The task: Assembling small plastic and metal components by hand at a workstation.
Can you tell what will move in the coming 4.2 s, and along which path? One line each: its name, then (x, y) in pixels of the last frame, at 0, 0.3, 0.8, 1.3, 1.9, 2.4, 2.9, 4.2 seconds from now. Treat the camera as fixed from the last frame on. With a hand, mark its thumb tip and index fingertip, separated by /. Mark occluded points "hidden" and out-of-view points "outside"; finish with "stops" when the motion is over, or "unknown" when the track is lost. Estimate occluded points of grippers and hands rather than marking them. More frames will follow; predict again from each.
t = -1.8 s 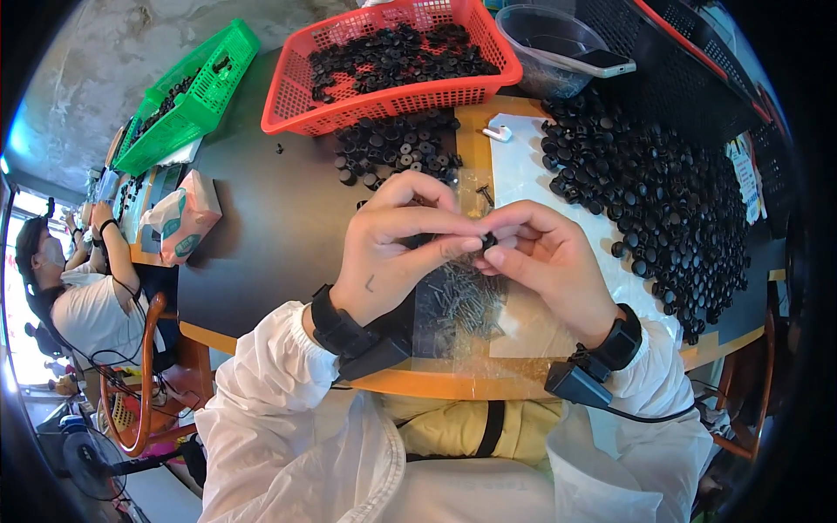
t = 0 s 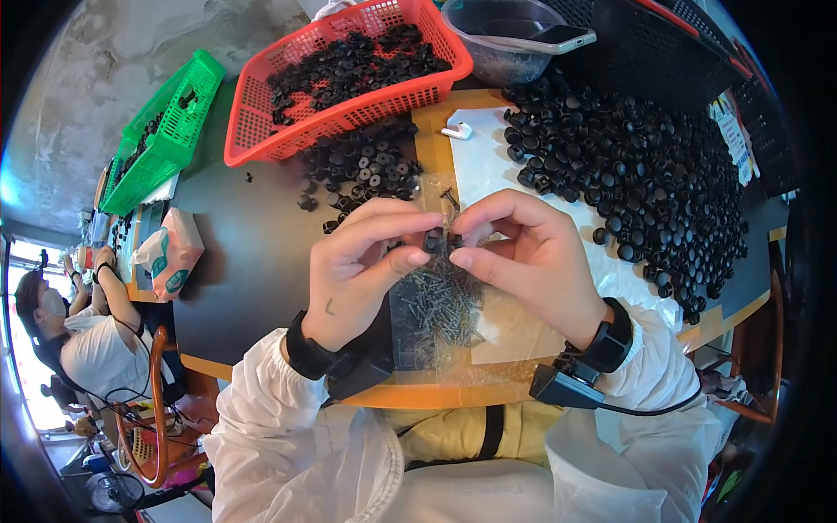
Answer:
black plastic cap: (434, 241) (438, 242) (439, 243) (443, 249) (445, 255) (454, 277) hidden hidden
left hand: (424, 259)/(434, 220) (428, 259)/(437, 217) (434, 265)/(439, 219) (441, 274)/(440, 221) (435, 269)/(443, 231) (444, 282)/(459, 260) (420, 326)/(417, 290) (412, 319)/(409, 306)
right hand: (462, 262)/(460, 230) (461, 263)/(459, 230) (461, 260)/(457, 227) (465, 261)/(459, 230) (461, 264)/(448, 220) (461, 283)/(442, 263) (576, 125)/(576, 95) (488, 211)/(486, 227)

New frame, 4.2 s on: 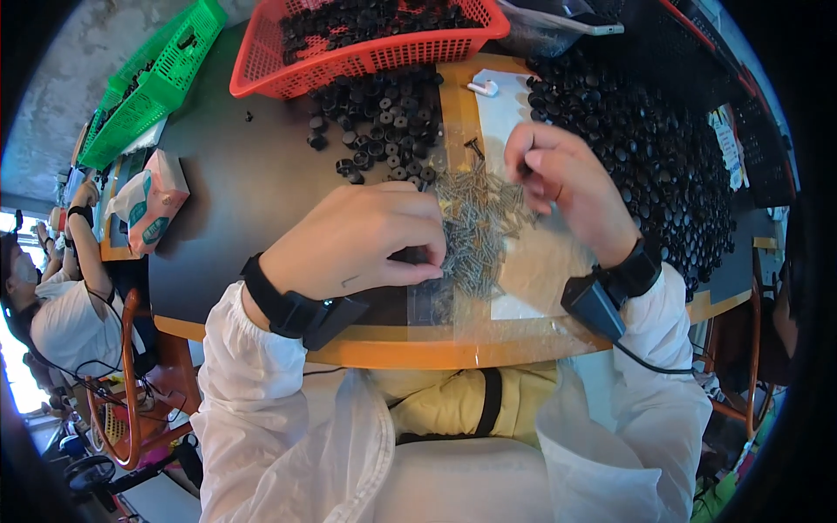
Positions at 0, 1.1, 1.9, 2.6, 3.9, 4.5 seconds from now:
black plastic insert disc: (524, 167) (486, 185) (482, 210) (494, 172) (476, 192) (475, 194)
small silver nail: hidden (472, 188) (478, 179) (483, 171) hidden hidden
left hand: (430, 269)/(429, 255) (458, 205)/(439, 164) (451, 224)/(472, 194) (354, 157)/(365, 130) (445, 216)/(451, 171) (445, 220)/(450, 174)
right hand: (527, 158)/(520, 177) (492, 192)/(467, 181) (486, 220)/(475, 184) (511, 181)/(485, 159) (485, 210)/(477, 178) (481, 212)/(474, 180)

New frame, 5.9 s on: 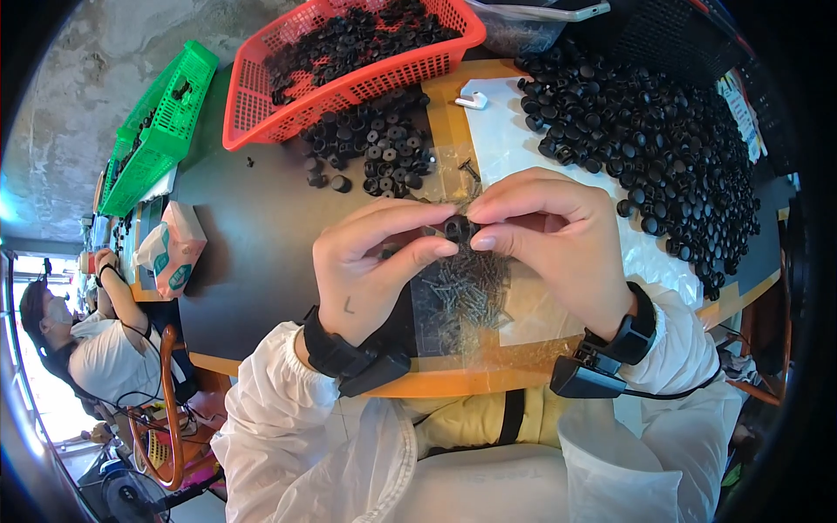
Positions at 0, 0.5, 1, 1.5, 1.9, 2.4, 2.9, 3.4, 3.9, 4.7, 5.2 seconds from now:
black plastic cap: (456, 229) (458, 248) (476, 276) (458, 283) (465, 300) hidden hidden hidden hidden hidden hidden
black plastic insert disc: hidden hidden hidden hidden hidden hidden hidden (430, 182) (480, 185) (460, 229) (454, 251)
small silver nail: hidden hidden hidden hidden hidden hidden hidden hidden hidden (440, 232) (449, 248)
left hand: (446, 248)/(444, 206) (443, 252)/(456, 219) (443, 267)/(476, 252) (458, 303)/(455, 261) (466, 314)/(459, 294) (388, 246)/(357, 190) (357, 263)/(349, 234) (384, 275)/(383, 251) (423, 288)/(418, 276) (418, 244)/(420, 223) (429, 259)/(435, 237)
right hand: (482, 242)/(474, 215) (468, 270)/(443, 242) (488, 266)/(459, 259) (461, 301)/(439, 266) (480, 295)/(448, 285) (529, 157)/(522, 125) (468, 194)/(467, 167) (440, 199)/(434, 176) (481, 203)/(469, 181) (464, 251)/(462, 218) (456, 268)/(448, 234)

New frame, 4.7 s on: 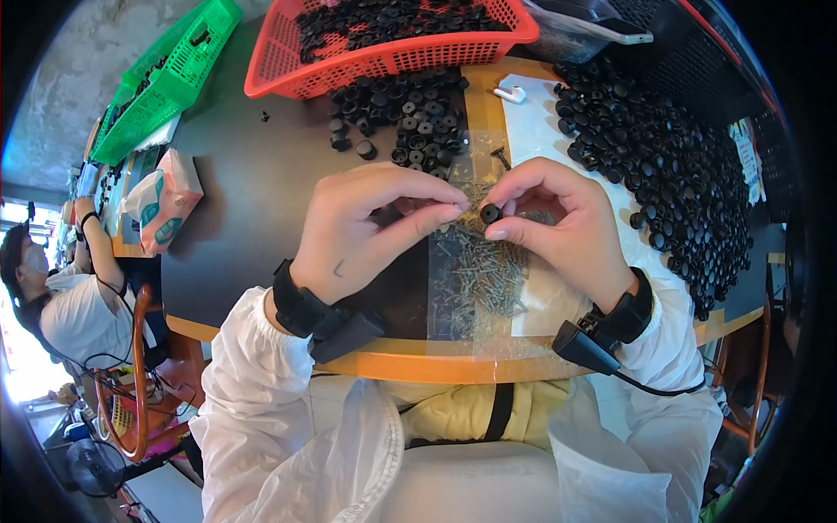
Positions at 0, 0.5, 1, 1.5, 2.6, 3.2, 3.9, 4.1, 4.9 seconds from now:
black plastic insert disc: (490, 213) (485, 234) (532, 170) (499, 193) (480, 221) (482, 220) (489, 228) (487, 225) hidden
black plastic cap: hidden hidden hidden (398, 193) (460, 218) (461, 218) (470, 227) (470, 225) (481, 240)
small silver nail: (469, 213) (478, 230) (523, 171) (486, 194) hidden hidden hidden hidden hidden
left hand: (444, 222)/(452, 201) (455, 239)/(468, 216) (392, 239)/(389, 198) (385, 210)/(391, 180) (445, 239)/(454, 200) (448, 237)/(448, 204) (454, 246)/(460, 208) (454, 246)/(456, 210) (469, 265)/(472, 202)
right hand: (490, 235)/(493, 202) (485, 251)/(481, 216) (545, 165)/(514, 160) (507, 206)/(498, 176) (481, 234)/(483, 206) (488, 239)/(481, 200) (493, 239)/(490, 206) (492, 238)/(488, 207) (495, 251)/(457, 202)

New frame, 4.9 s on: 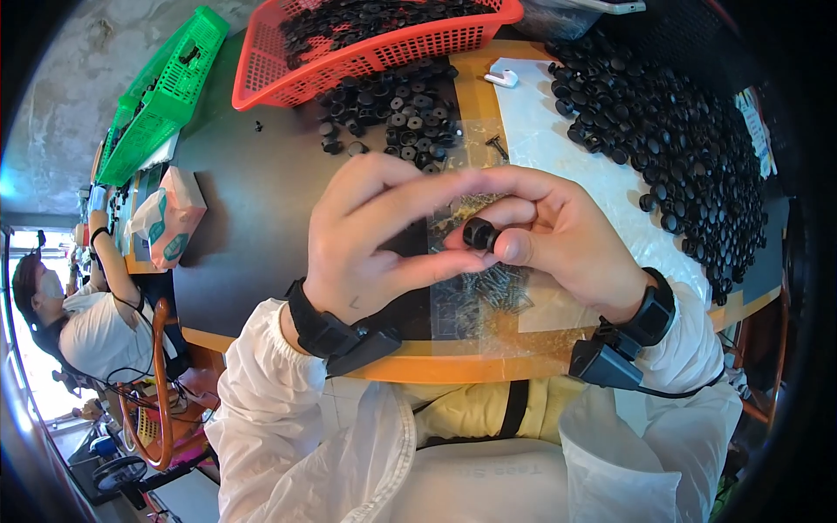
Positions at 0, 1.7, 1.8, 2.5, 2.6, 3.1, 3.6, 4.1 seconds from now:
black screw: (497, 146) (497, 146) (497, 146) (509, 145) (505, 155) (509, 122) stops
small silver nail: hidden hidden hidden hidden hidden (448, 214) (458, 212) (485, 187)
left hand: (470, 261)/(467, 195) (392, 171)/(406, 154) (390, 171)/(405, 155) (432, 258)/(435, 242) (432, 257)/(431, 246) (431, 225)/(431, 208) (446, 229)/(441, 192) (400, 235)/(397, 210)
right hand: (492, 246)/(451, 196) (601, 86)/(595, 57) (582, 100)/(573, 75) (517, 152)/(519, 135) (525, 155)/(526, 139) (520, 156)/(514, 137) (478, 218)/(477, 201) (503, 188)/(494, 172)

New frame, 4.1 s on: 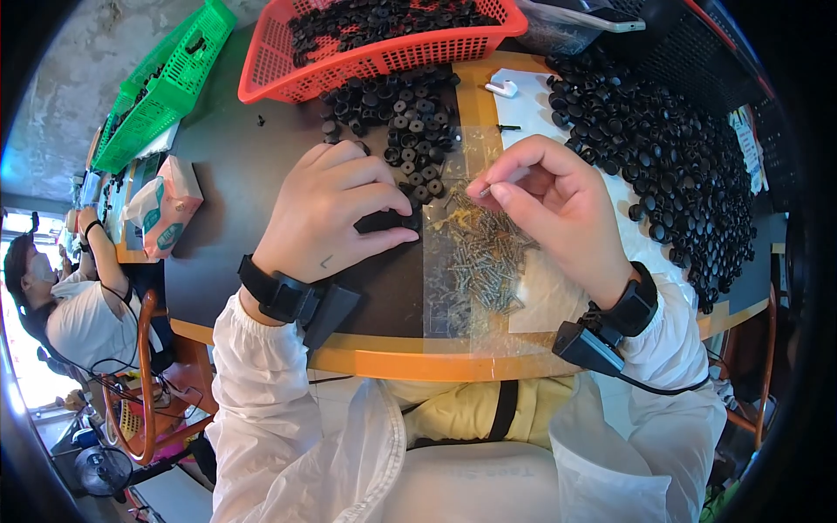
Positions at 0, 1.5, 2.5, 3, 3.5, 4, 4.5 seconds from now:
black plastic cap: hidden (429, 185) (468, 161) (473, 197) stops
small silver nail: (483, 191) hidden hidden (465, 198) hidden hidden hidden
left hand: (396, 235)/(396, 211) (405, 190)/(401, 137) (395, 175)/(397, 145) (438, 207)/(438, 180) (450, 225)/(446, 192) stops
right hand: (500, 193)/(492, 177) (487, 206)/(481, 164) (454, 188)/(458, 145) (468, 223)/(475, 181) (465, 233)/(473, 184) stops

